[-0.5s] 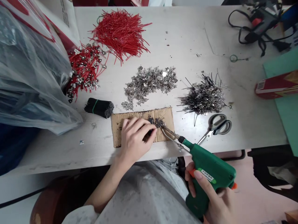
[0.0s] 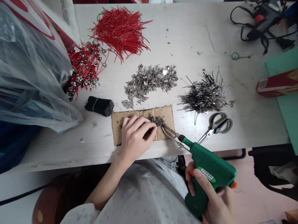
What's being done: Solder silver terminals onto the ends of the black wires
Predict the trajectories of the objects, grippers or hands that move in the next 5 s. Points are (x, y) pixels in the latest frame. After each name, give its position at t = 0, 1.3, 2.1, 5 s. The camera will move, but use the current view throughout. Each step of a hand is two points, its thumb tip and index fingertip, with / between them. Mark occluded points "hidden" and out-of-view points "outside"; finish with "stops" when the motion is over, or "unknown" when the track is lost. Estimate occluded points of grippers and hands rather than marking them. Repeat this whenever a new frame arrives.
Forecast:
right hand: (194, 170)/(191, 165) (192, 173)/(191, 169) (189, 176)/(189, 170) unknown

